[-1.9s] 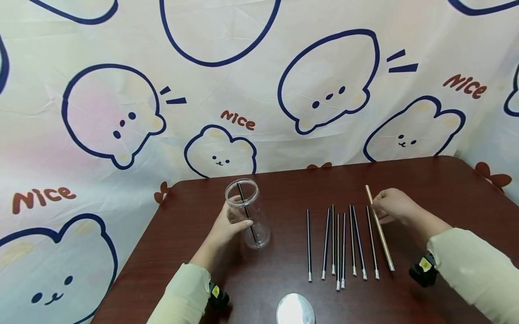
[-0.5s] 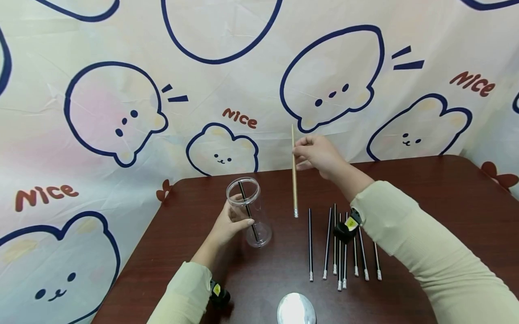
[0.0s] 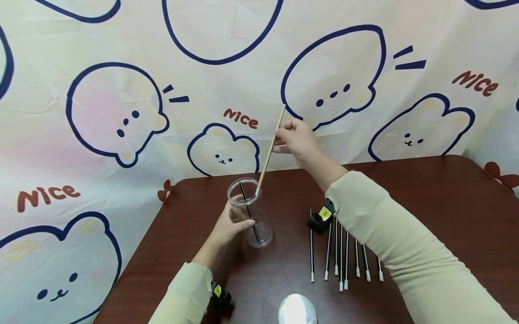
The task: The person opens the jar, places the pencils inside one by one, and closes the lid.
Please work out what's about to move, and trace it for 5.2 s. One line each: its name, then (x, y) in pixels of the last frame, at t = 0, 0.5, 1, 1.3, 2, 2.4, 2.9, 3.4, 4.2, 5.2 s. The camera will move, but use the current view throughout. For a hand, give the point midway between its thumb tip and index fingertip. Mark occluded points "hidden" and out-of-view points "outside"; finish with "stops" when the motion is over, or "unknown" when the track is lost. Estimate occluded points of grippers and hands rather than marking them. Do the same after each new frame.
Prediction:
yellow pencil: (270, 150) (249, 162) (238, 175) (239, 179) (245, 183) (248, 195) (250, 203) (251, 210) stops
right hand: (270, 131) (247, 144) (233, 159) (232, 162) (237, 153) (238, 157) (238, 165) (240, 173) (264, 174) (334, 197)

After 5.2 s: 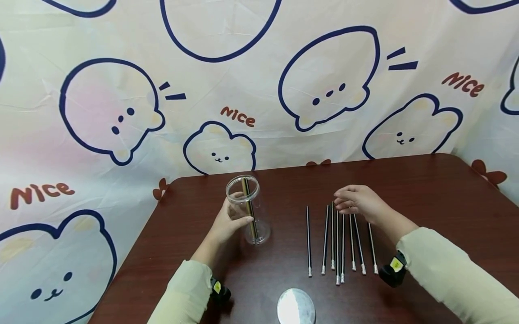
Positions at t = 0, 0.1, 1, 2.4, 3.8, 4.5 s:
black striped pencil: (371, 238) (371, 238) (371, 238) (383, 234) (340, 195) (297, 164)
right hand: (331, 193) (337, 196) (365, 211) (366, 216) (324, 177) (291, 142)

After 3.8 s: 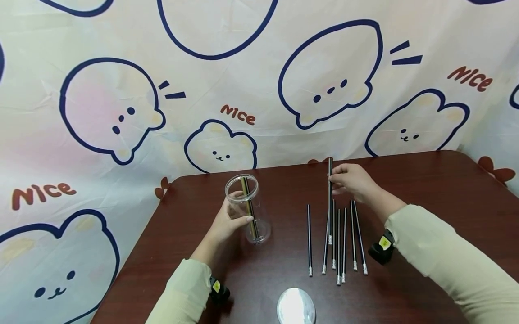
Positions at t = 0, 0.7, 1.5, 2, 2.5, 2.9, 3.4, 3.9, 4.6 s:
black striped pencil: (330, 201) (292, 166) (258, 149) (244, 161) (239, 171) (239, 172) (241, 181) (245, 195) (247, 203)
right hand: (325, 176) (290, 141) (259, 125) (244, 140) (235, 150) (235, 140) (232, 147) (233, 158) (234, 168)

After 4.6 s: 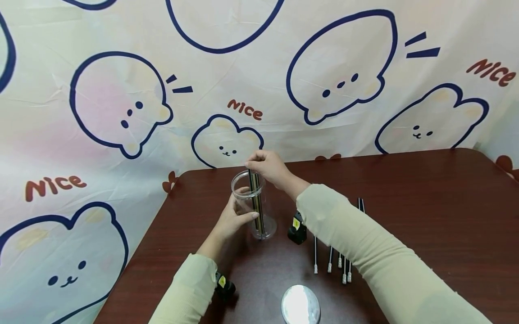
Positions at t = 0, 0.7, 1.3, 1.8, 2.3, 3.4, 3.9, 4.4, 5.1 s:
blue striped pencil: (365, 248) (365, 248) (365, 248) (365, 248) (365, 248) (365, 248) (365, 237) (366, 237) (368, 230)
right hand: (240, 164) (240, 167) (255, 159) (285, 163) (325, 178) (364, 210) (361, 217) (361, 214) (364, 208)

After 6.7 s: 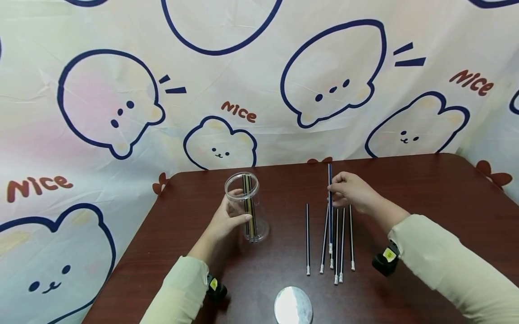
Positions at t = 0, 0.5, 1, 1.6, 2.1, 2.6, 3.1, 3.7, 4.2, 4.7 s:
blue striped pencil: (331, 208) (311, 189) (292, 166) (268, 145) (251, 153) (244, 161) (242, 169) (242, 174) (243, 189) (245, 202)
right hand: (325, 185) (306, 167) (292, 144) (271, 127) (250, 134) (241, 144) (240, 141) (238, 140) (235, 155) (235, 165)

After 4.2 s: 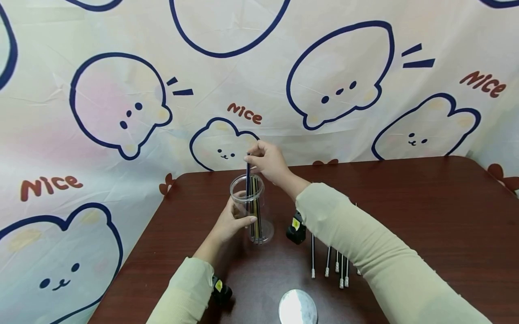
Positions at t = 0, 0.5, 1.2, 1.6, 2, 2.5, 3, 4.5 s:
blue striped pencil: (248, 191) (250, 203) (251, 209) stops
black and gold striped pencil: (360, 248) (360, 248) (360, 248) (360, 248) (360, 248) (360, 248) (360, 248) (371, 243)
right hand: (241, 156) (241, 167) (243, 166) (254, 162) (278, 166) (322, 177) (351, 197) (353, 219)

